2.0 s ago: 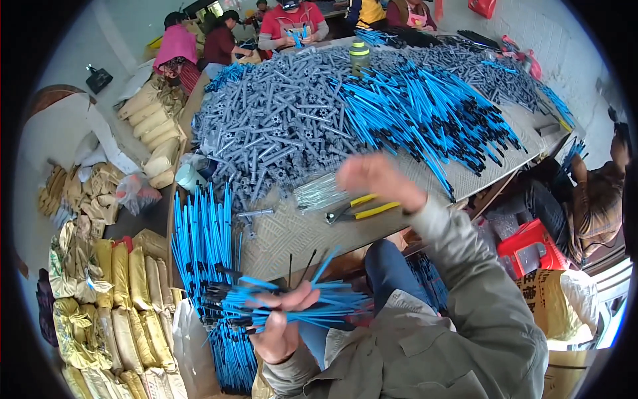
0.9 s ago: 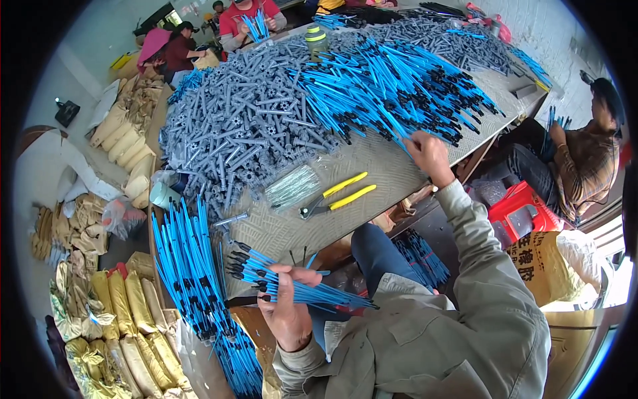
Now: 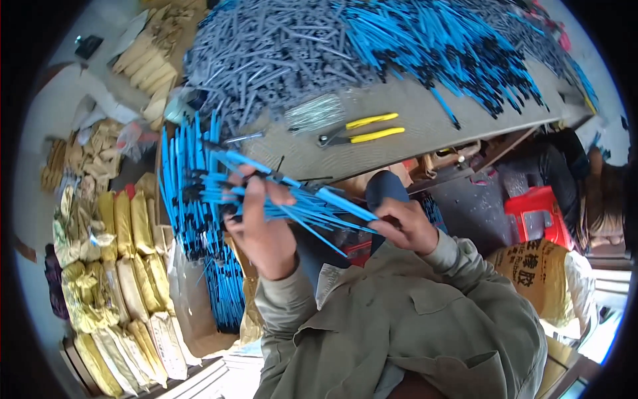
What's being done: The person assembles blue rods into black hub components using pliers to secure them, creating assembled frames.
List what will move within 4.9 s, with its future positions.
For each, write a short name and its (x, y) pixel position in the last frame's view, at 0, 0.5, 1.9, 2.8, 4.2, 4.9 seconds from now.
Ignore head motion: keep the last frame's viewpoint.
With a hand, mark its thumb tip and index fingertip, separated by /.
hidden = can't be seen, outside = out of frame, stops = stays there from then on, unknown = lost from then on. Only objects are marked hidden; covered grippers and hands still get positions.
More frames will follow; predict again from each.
bundle of blue rods with black tips: (264, 202) (271, 272) (346, 198) (262, 248) (304, 227) (297, 226)
yellow-handled pliers: (359, 131) (360, 136) (413, 116) stops
left hand: (252, 182)/(251, 172) (289, 291)/(285, 267) (365, 207)/(363, 196) (303, 281)/(312, 246) (310, 226)/(311, 211) (304, 222)/(307, 211)
right hand: (380, 224)/(385, 215) (375, 145)/(372, 121) (343, 192)/(334, 185) (357, 262)/(324, 256) (411, 38)/(414, 35) (396, 19)/(404, 23)

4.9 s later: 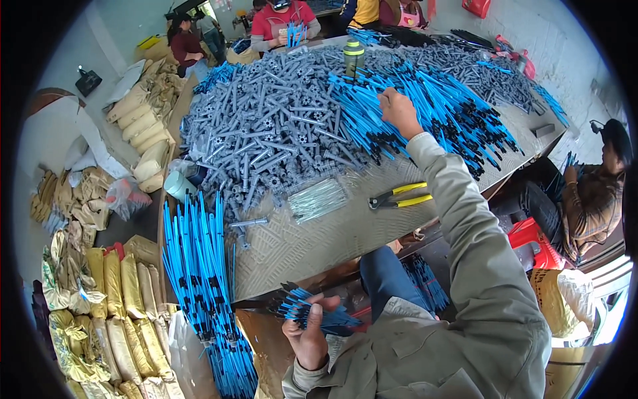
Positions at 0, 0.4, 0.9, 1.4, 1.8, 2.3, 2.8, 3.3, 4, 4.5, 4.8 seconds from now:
bundle of blue rods with black tips: (311, 311) (308, 311) (305, 314) (308, 311) (307, 311) (252, 306) (280, 308) (294, 335) (311, 345) (303, 319) (302, 322)
blue rod with black joints: (367, 88) (349, 76) (346, 56) (369, 89) (357, 74) (317, 231) (311, 295) hidden hidden hidden hidden
left hand: (318, 308)/(318, 297) (313, 305)/(312, 295) (311, 308)/(309, 298) (309, 303)/(308, 295) (314, 308)/(314, 298) (250, 294)/(250, 280) (285, 304)/(279, 288) (315, 355)/(310, 342) (343, 350)/(339, 333) (337, 327)/(329, 288) (308, 306)/(304, 267)
right hand: (378, 99)/(384, 102) (371, 93)/(378, 91) (364, 73)/(371, 71) (359, 105)/(363, 104) (363, 86)/(364, 92) (377, 241)/(378, 252) (355, 305)/(354, 311) (358, 320)/(349, 303) (328, 218)/(329, 210) (341, 304)/(306, 309) (353, 304)/(322, 329)

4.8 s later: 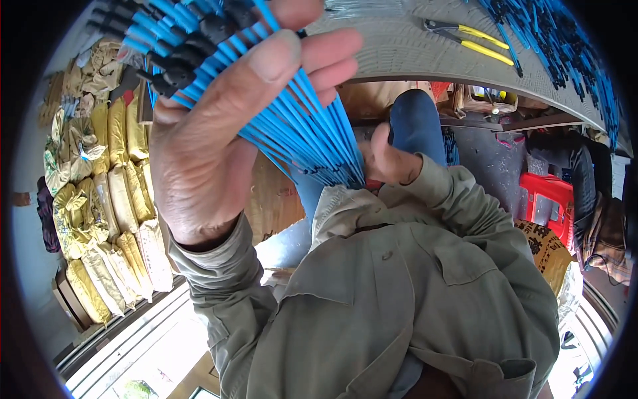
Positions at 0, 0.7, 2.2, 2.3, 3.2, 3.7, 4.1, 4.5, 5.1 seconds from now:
bundle of blue rods with black tips: (264, 100) (320, 133) (309, 72) (309, 72) (307, 71) stops
thin metal wire: hidden hidden (322, 46) (322, 46) (305, 53) (301, 56) (298, 57) hidden hidden
left hand: (267, 40)/(299, 15) (290, 148)/(343, 127) (318, 88)/(320, 60) (316, 89)/(319, 61) (312, 88)/(319, 66) (307, 90)/(321, 65) (295, 93)/(317, 64) (267, 79)/(325, 68) (272, 83)/(322, 75)
right hand: (370, 132)/(320, 157) (374, 9)/(328, 23) (367, 54)/(338, 34) (366, 54)/(336, 34) (349, 55)/(340, 43) (345, 63)/(338, 44) (338, 62)/(334, 43) (341, 74)/(298, 52) (341, 72)/(295, 51)

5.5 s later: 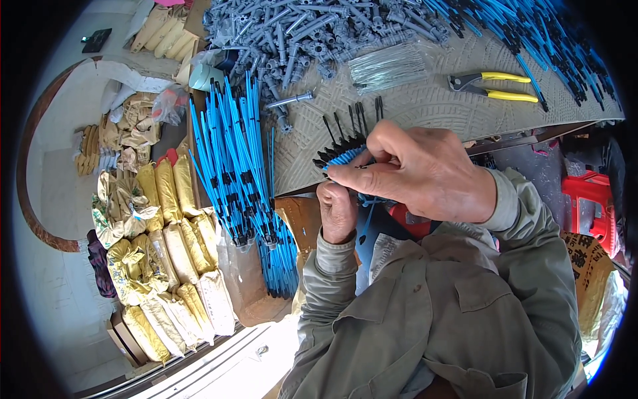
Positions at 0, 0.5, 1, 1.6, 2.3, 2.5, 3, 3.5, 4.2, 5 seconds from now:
thin metal wire: hidden hidden hidden hidden (380, 56) (359, 71) (345, 126) (350, 137) (347, 145) (347, 143)
left hand: (332, 189)/(370, 161) (336, 203)/(366, 157) (334, 199)/(366, 155) (372, 204)/(378, 174) (376, 180)/(379, 163) (374, 178)/(379, 164) (376, 180)/(379, 167) (377, 182)/(381, 166) (375, 185)/(375, 167) (376, 185)/(373, 162)
right hand: (384, 183)/(338, 174) (383, 179)/(340, 170) (395, 186)/(340, 179) (376, 178)/(328, 167) (382, 49)/(384, 46) (372, 74)/(370, 70) (381, 122)/(358, 120) (366, 131)/(346, 125) (372, 146)/(345, 143) (370, 143)/(359, 137)

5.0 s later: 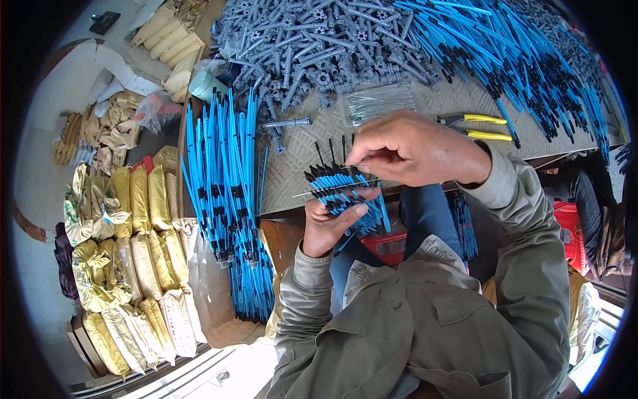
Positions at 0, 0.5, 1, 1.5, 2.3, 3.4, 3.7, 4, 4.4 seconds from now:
bundle of blue rods with black tips: (341, 190) (342, 191) (344, 192) (345, 195) (345, 200) (339, 212) (340, 216) (344, 208) (338, 215)
thin metal wire: (332, 189) (333, 190) (336, 195) (339, 198) (338, 205) (342, 217) (330, 221) (336, 208) (312, 218)
thin metal wire: (349, 167) (345, 165) (340, 170) (339, 175) hidden hidden hidden hidden hidden
left hand: (366, 209)/(364, 188) (366, 210)/(364, 188) (367, 212)/(366, 187) (369, 213)/(371, 194) (369, 213)/(370, 197) (366, 220)/(365, 210) (360, 229)/(364, 216) (360, 224)/(365, 210) (351, 230)/(354, 203)
right hand: (369, 169)/(360, 163) (359, 168)/(347, 159) (351, 178)/(340, 163) (349, 181)/(344, 171) (348, 179)/(343, 170) (337, 196)/(331, 185) (336, 204)/(326, 197) (334, 197)/(326, 188) (326, 204)/(322, 194)

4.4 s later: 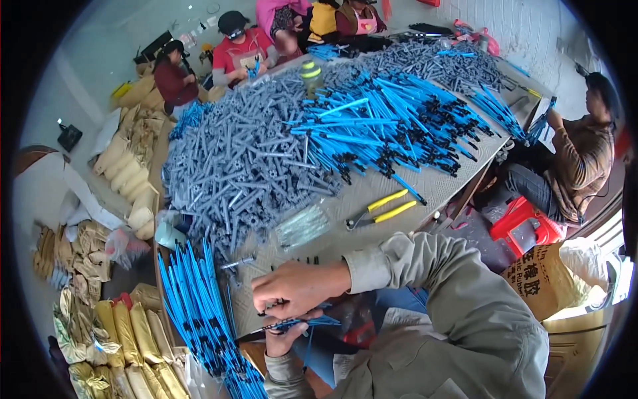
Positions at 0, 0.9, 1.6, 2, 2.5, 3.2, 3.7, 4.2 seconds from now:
bundle of blue rods with black tips: (294, 319) (295, 318) (302, 319) (299, 301) (309, 309) (318, 305) (310, 310) (312, 311)
thin metal wire: (274, 326) (299, 318) (305, 314) (304, 311) (326, 334) (335, 320) (309, 322) (317, 332)
thin metal wire: hidden hidden hidden (295, 290) (320, 313) (331, 305) (305, 313) (316, 323)
left hand: (308, 327)/(303, 307) (319, 320)/(319, 309) (320, 314)/(316, 302) (323, 314)/(323, 301) (330, 329)/(330, 314) (324, 345)/(321, 312) (294, 348)/(275, 318) (301, 311)/(310, 282)
right hand: (275, 313)/(270, 307) (279, 309)/(276, 303) (278, 308)/(278, 300) (323, 279)/(302, 265) (314, 303)/(288, 293) (306, 301)/(281, 284) (300, 290)/(280, 273) (287, 250)/(279, 246)

